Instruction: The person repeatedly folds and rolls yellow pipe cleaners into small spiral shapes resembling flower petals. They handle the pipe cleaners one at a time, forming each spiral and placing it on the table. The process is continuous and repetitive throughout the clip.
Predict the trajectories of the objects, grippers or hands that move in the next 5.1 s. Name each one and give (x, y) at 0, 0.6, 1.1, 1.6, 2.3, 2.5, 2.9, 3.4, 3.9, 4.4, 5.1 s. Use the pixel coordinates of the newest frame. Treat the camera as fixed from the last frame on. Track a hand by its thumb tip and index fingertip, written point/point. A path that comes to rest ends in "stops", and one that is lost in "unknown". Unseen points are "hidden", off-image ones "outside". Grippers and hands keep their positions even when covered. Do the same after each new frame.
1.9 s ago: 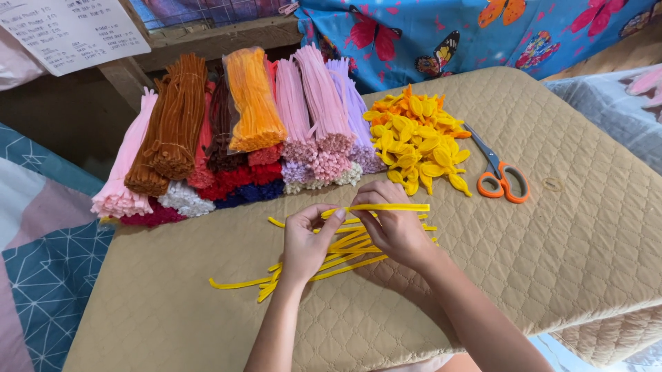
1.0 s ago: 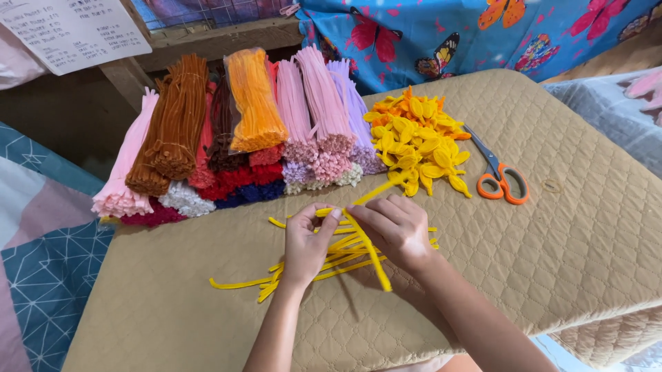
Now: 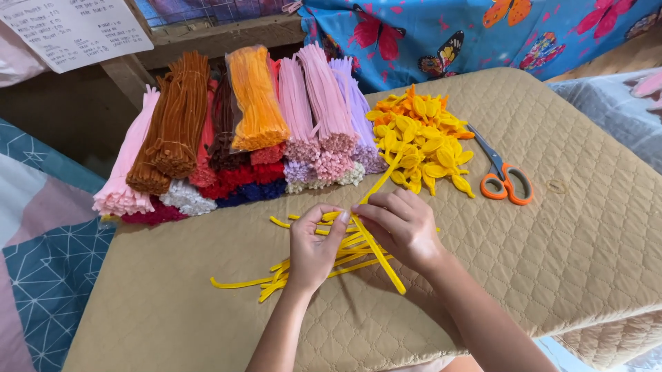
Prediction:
yellow pipe cleaner: (353, 214) (359, 205) (365, 205) (354, 211) (353, 209) (349, 207) (351, 211) (356, 234) (361, 264) (345, 214) (350, 216)
left hand: (346, 217)/(348, 216) (356, 212)/(360, 211) (360, 220)/(351, 207) (343, 213)/(341, 212) (351, 221)/(347, 227) (350, 218)/(348, 226) (354, 216)/(352, 226) (355, 226)/(360, 241) (355, 268)/(357, 266) (346, 222)/(344, 221) (349, 226)/(350, 228)
right hand: (363, 214)/(358, 212) (362, 201)/(361, 210) (370, 199)/(373, 208) (367, 209)/(369, 213) (373, 206)/(369, 201) (369, 215)/(364, 207) (357, 227)/(357, 222) (369, 240)/(371, 247) (361, 257)/(364, 258) (374, 182)/(373, 180) (364, 206)/(359, 205)

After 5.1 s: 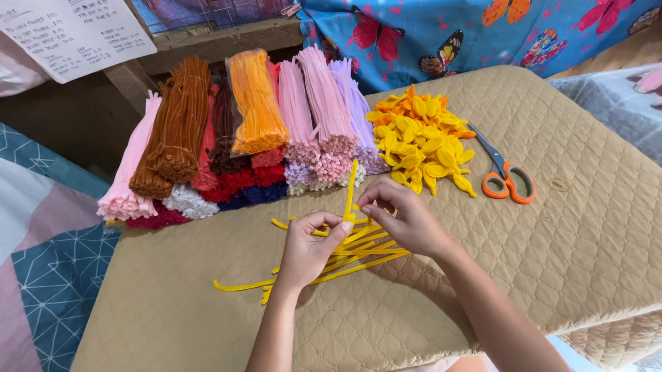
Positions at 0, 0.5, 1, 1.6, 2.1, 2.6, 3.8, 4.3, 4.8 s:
yellow pipe cleaner: (350, 217) (353, 222) (349, 219) (356, 214) (356, 216) (343, 220) (347, 225) (350, 245) (327, 208)
left hand: (349, 227)/(351, 230) (354, 231)/(354, 235) (350, 230)/(348, 234) (354, 227)/(354, 230) (355, 228)/(354, 232) (354, 227)/(356, 232) (362, 232)/(360, 236) (364, 253)/(364, 253) (332, 206)/(335, 212)
right hand: (364, 207)/(359, 207) (360, 218)/(356, 221) (354, 224)/(372, 219) (365, 203)/(362, 206) (366, 204)/(364, 194) (356, 217)/(355, 215) (381, 195)/(387, 202) (373, 207)/(358, 210) (350, 223)/(352, 217)

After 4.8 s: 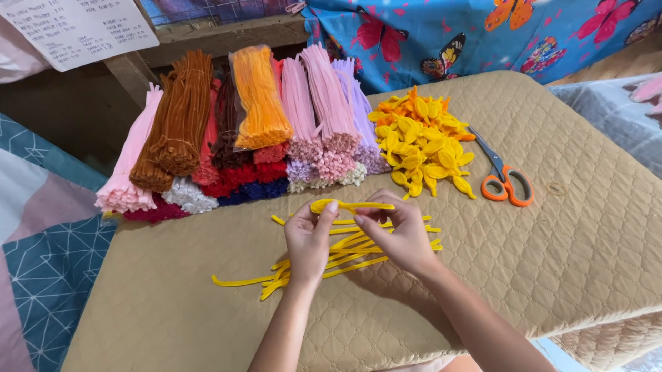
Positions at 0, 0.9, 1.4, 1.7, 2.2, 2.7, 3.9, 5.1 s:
yellow pipe cleaner: (331, 206) (333, 210) (336, 214) (336, 215) (338, 216) (358, 211) (344, 214) (358, 227)
left hand: (336, 204)/(338, 210) (340, 217)/(348, 219) (347, 216)/(352, 220) (346, 215)/(352, 222) (349, 217)/(352, 223) (364, 216)/(358, 204) (359, 216)/(362, 222) (357, 233)/(355, 234)
right hand: (353, 221)/(356, 215) (361, 214)/(355, 216) (359, 219)/(357, 224) (363, 219)/(366, 226) (361, 222)/(368, 230) (371, 204)/(368, 210) (360, 211)/(360, 215) (369, 216)/(363, 217)

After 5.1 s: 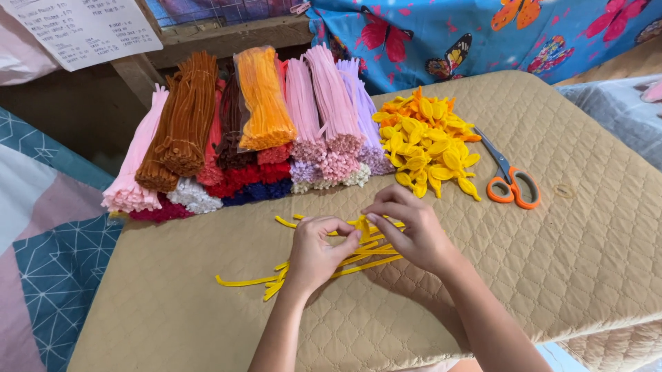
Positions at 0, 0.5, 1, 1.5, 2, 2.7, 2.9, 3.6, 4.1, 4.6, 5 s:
yellow pipe cleaner: (361, 227) (351, 210) (349, 209) (345, 212) (334, 213) stops
left hand: (360, 234)/(358, 235) (347, 219)/(347, 221) (348, 215)/(351, 220) (361, 216)/(359, 225) (345, 212)/(351, 219) (345, 213)/(354, 217) (345, 214)/(354, 222) (343, 211)/(348, 223) (345, 213)/(350, 222) (342, 208)/(345, 218) (348, 212)/(352, 221)
right hand: (371, 216)/(365, 218) (370, 220)/(367, 213) (360, 226)/(359, 224) (360, 226)/(361, 224) (356, 227)/(355, 214) (358, 224)/(357, 220) (360, 220)/(359, 218) (361, 225)/(363, 213) (357, 223)/(352, 226) (354, 225)/(360, 219) (359, 218)/(357, 221)

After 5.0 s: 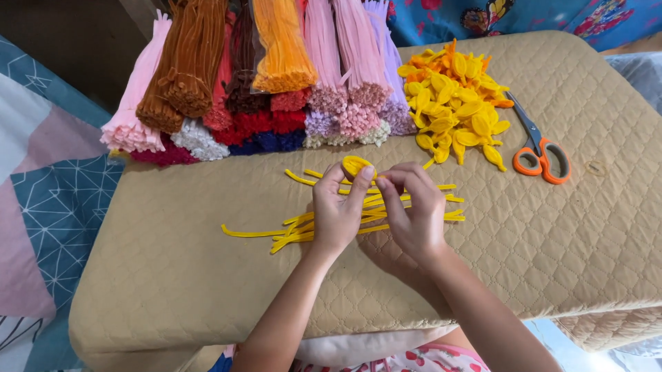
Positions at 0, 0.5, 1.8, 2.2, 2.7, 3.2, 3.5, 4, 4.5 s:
yellow pipe cleaner: (357, 167) (360, 168) (359, 169) (360, 167) (363, 167) (371, 174) (372, 172) (368, 181) (369, 183)
left hand: (371, 169)/(373, 180) (375, 169)/(374, 184) (371, 169)/(372, 183) (371, 168)/(370, 183) (370, 168)/(368, 189) (382, 175)/(369, 161) (381, 179)/(369, 155) (382, 181)/(374, 171) (358, 162)/(376, 165)
right hand: (382, 176)/(379, 180) (372, 192)/(380, 173) (383, 185)/(383, 184) (381, 187)/(377, 196) (379, 191)/(374, 203) (377, 200)/(376, 200) (377, 195)/(374, 193) (379, 200)/(379, 204) (374, 202)/(380, 189)

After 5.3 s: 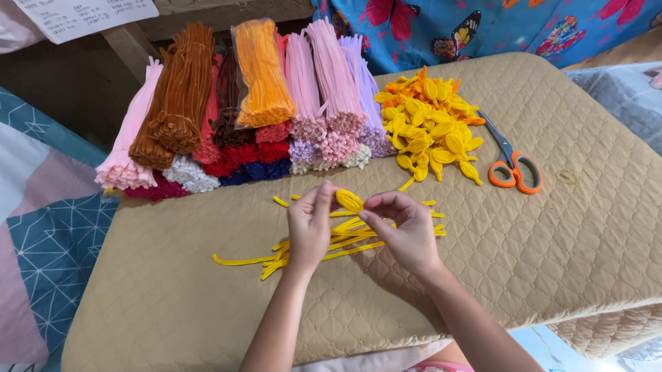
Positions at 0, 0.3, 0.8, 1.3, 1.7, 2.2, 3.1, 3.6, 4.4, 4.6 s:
yellow pipe cleaner: (350, 200) (412, 139) hidden hidden hidden hidden hidden hidden hidden hidden
yellow pipe cleaner: (404, 187) (404, 187) (356, 203) (351, 179) (340, 191) (337, 197) (329, 199) (316, 179) (371, 244) (370, 248)
left hand: (329, 185)/(350, 191) (300, 176)/(312, 172) (296, 175)/(302, 166) (311, 179)/(321, 180) (328, 181)/(329, 172) (293, 172)/(295, 163) (242, 172)/(241, 161) (207, 180)/(207, 171) (346, 186)/(348, 182) (348, 186)/(351, 183)
right hand: (359, 215)/(368, 203) (420, 151)/(420, 146) (365, 191)/(356, 189) (362, 185)/(360, 186) (350, 197)/(348, 199) (341, 207)/(336, 206) (348, 207)/(340, 210) (386, 186)/(383, 181) (359, 185)/(361, 168) (355, 190)/(355, 180)

